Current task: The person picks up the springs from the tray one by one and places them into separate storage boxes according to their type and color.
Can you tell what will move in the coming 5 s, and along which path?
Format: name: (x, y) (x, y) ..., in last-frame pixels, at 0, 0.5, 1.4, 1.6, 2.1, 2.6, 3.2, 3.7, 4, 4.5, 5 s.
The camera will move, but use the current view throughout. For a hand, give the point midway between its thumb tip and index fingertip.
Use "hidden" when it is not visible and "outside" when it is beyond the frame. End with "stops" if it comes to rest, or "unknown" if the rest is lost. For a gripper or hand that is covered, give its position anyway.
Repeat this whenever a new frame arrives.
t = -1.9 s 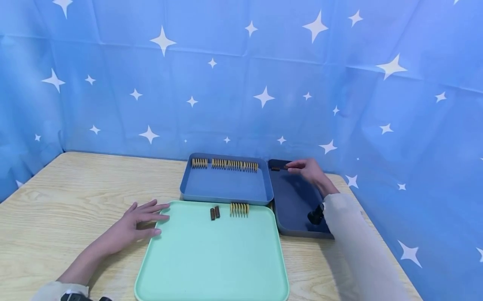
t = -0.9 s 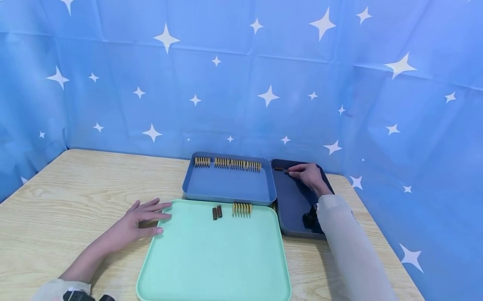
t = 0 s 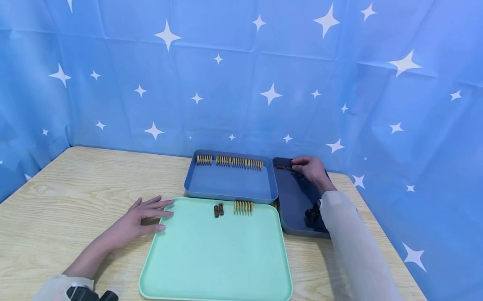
large yellow spring: (243, 206) (243, 206) (243, 206) (243, 206) (243, 212) (244, 220) (243, 222) (245, 216) (241, 206) (232, 185) (221, 174)
right hand: (299, 164) (294, 158) (253, 206) (251, 210) (250, 213) (248, 221) (248, 222) (250, 216) (247, 206) (236, 187) (225, 174)

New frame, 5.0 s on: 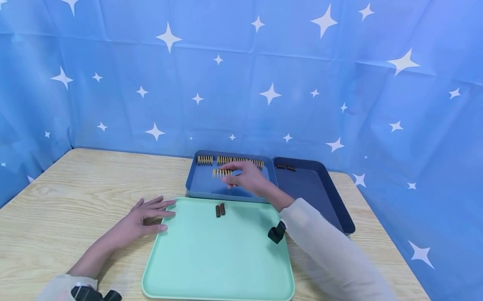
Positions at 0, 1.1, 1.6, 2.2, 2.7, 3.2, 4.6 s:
large yellow spring: (222, 173) (212, 169) stops
right hand: (226, 174) (217, 168) (218, 167) (219, 165) (219, 162) (223, 163) (228, 211)

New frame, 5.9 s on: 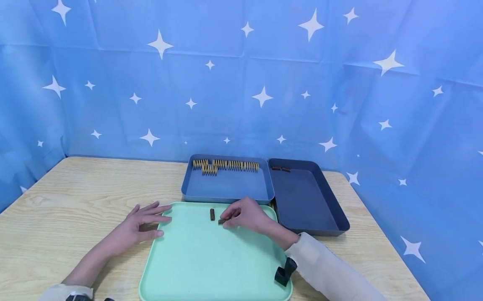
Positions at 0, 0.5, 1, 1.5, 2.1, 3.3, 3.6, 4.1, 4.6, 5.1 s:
small brown spring: (223, 221) (220, 220) (231, 202) (254, 177) (273, 164) (281, 170) stops
right hand: (227, 224) (226, 222) (237, 204) (260, 179) (279, 166) (288, 172) (288, 174) (287, 174) (288, 170) (285, 166)

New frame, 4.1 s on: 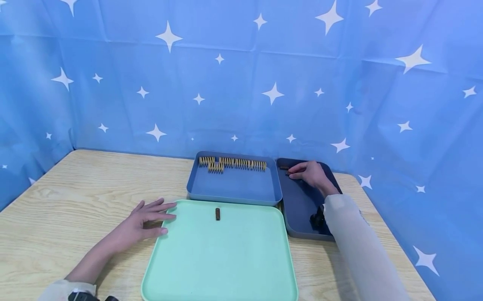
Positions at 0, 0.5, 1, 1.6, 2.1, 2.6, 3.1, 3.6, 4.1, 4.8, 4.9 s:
small brown spring: (217, 214) (217, 214) (217, 214) (217, 214) (217, 214) (217, 214) (221, 215) (223, 218) (225, 219) stops
right hand: (296, 175) (297, 171) (295, 166) (267, 177) (235, 200) (225, 214) (225, 216) (226, 219) (229, 222) stops

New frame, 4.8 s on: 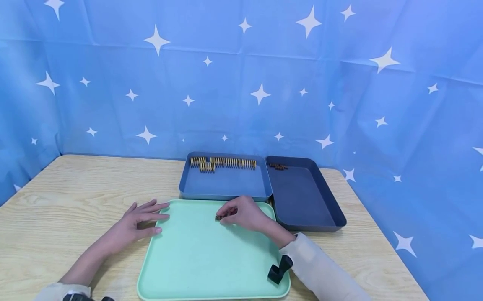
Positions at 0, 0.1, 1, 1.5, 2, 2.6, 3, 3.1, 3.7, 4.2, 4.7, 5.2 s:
small brown spring: (219, 218) (219, 217) (226, 206) (245, 186) (262, 174) (277, 166) (281, 162) (281, 162) (282, 168) (281, 171) (281, 172) hidden
right hand: (224, 220) (224, 220) (231, 209) (250, 189) (268, 176) (283, 167) (286, 164) (287, 163) (288, 169) stops

